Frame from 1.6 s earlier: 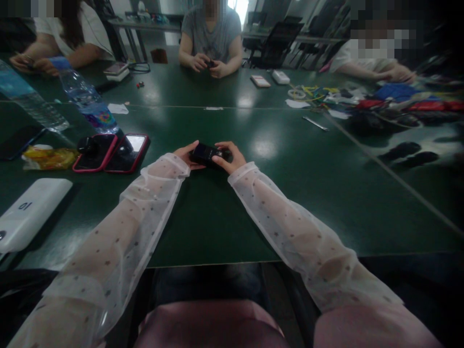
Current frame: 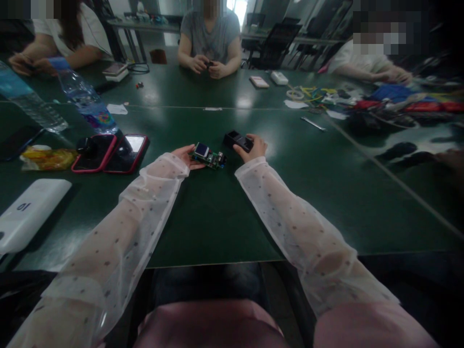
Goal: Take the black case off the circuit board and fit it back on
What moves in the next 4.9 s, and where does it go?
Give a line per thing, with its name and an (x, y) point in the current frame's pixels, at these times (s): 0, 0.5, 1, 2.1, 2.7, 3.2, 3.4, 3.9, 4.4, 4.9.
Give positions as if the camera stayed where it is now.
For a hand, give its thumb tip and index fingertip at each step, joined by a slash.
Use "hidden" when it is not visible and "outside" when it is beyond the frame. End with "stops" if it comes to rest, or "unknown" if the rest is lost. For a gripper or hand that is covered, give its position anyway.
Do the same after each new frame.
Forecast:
black plastic case: (238, 143) (238, 143) (236, 142) (213, 151) (209, 156) stops
right hand: (235, 147)/(246, 137) (234, 148)/(245, 138) (235, 150)/(243, 138) (214, 162)/(220, 144) (213, 160)/(216, 149) (214, 157)/(216, 150) stops

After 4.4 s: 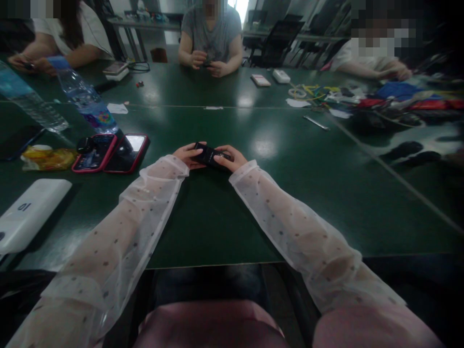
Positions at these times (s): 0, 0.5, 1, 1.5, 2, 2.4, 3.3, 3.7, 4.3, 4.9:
black plastic case: (210, 157) (210, 156) (209, 156) (209, 156) (209, 155) (208, 155) (229, 136) (241, 139) stops
left hand: (203, 150)/(205, 143) (203, 150)/(205, 145) (202, 146)/(205, 146) (201, 145)/(205, 146) (201, 143)/(204, 146) (200, 141)/(204, 145) stops
right hand: (214, 158)/(215, 151) (213, 158)/(214, 153) (213, 158)/(213, 153) (213, 157)/(213, 152) (215, 154)/(213, 151) (207, 168)/(211, 148) (228, 144)/(234, 134) (238, 146)/(248, 137) (246, 137)/(252, 133) (238, 144)/(248, 136)

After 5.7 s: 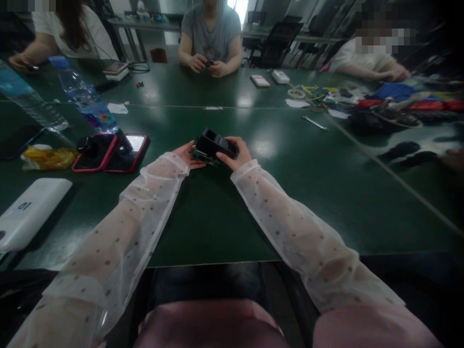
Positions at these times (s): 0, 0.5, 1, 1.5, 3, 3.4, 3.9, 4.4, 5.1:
black plastic case: (217, 146) (211, 155) (211, 154) (212, 154) (210, 154) (210, 154) (206, 156) stops
left hand: (198, 139)/(202, 145) (200, 140)/(204, 145) (200, 143)/(203, 142) (202, 145)/(204, 142) (201, 140)/(204, 146) (207, 156)/(202, 143) (203, 169)/(198, 149) (196, 137)/(197, 141) (199, 143)/(203, 151)
right hand: (217, 155)/(224, 140) (211, 167)/(216, 150) (219, 150)/(219, 147) (219, 154)/(220, 147) (217, 154)/(217, 150) (219, 151)/(218, 151) (218, 152)/(216, 152) (210, 163)/(213, 148) (210, 166)/(211, 148)

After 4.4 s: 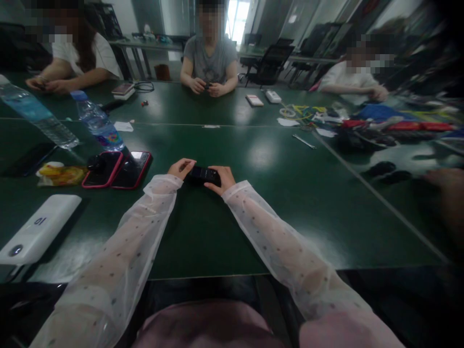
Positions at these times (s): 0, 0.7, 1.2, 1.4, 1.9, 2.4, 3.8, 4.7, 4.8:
black plastic case: (204, 176) (205, 178) (204, 179) (202, 179) (203, 180) (201, 179) (225, 160) (223, 167) (224, 167)
left hand: (194, 161)/(196, 162) (197, 166)/(201, 170) (199, 167)/(202, 170) (198, 166)/(201, 168) (197, 166)/(201, 169) (197, 166)/(201, 171) (195, 168)/(198, 166) (198, 186)/(200, 169) (197, 186)/(200, 169)
right hand: (206, 183)/(209, 169) (206, 186)/(207, 170) (209, 175)/(212, 167) (208, 176)/(211, 165) (208, 178)/(212, 169) (208, 177)/(210, 174) (222, 167)/(232, 160) (226, 167)/(232, 159) (226, 167)/(232, 160)

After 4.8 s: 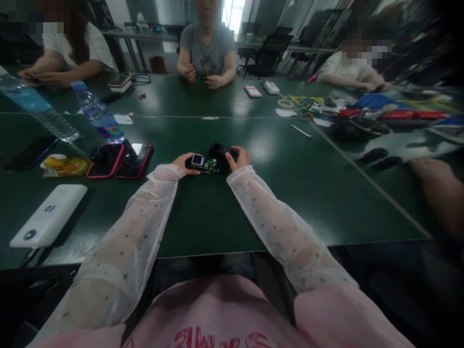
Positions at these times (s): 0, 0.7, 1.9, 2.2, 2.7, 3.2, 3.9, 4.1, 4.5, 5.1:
black plastic case: (223, 155) (223, 155) (218, 149) (212, 154) (207, 163) (205, 167) (205, 167) (205, 167) (206, 165) (205, 160)
left hand: (199, 173)/(201, 158) (198, 173)/(199, 158) (199, 173)/(200, 157) (199, 173)/(198, 158) (197, 153)/(201, 154) (200, 157)/(203, 157) (201, 160)/(203, 158) (201, 160)/(203, 158) (197, 151)/(202, 157) (199, 158)/(199, 156)
right hand: (226, 154)/(231, 148) (223, 161)/(231, 151) (221, 156)/(229, 145) (215, 161)/(221, 148) (212, 173)/(213, 158) (210, 166)/(213, 159) (209, 169)/(212, 161) (209, 169)/(212, 161) (210, 167)/(213, 160) (210, 161)/(213, 159)

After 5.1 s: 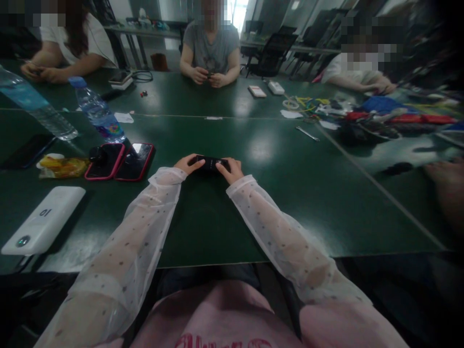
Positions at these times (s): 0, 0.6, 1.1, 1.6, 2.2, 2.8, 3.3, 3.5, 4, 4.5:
black plastic case: (210, 165) (210, 166) (226, 153) (232, 157) (231, 159) (230, 160) (221, 158) (214, 165) (212, 170) (212, 171)
left hand: (204, 163)/(204, 160) (205, 177)/(201, 163) (204, 177)/(204, 159) (204, 177)/(204, 161) (204, 178)/(204, 162) (204, 178)/(203, 162) (203, 178)/(202, 163) (203, 178)/(202, 159) (203, 162)/(205, 160) (207, 171)/(207, 162)
right hand: (216, 167)/(218, 164) (215, 171)/(218, 160) (226, 163)/(237, 151) (231, 164)/(241, 155) (230, 167)/(240, 155) (231, 165)/(239, 155) (223, 165)/(231, 151) (216, 171)/(221, 157) (215, 180)/(217, 165) (216, 173)/(219, 164)

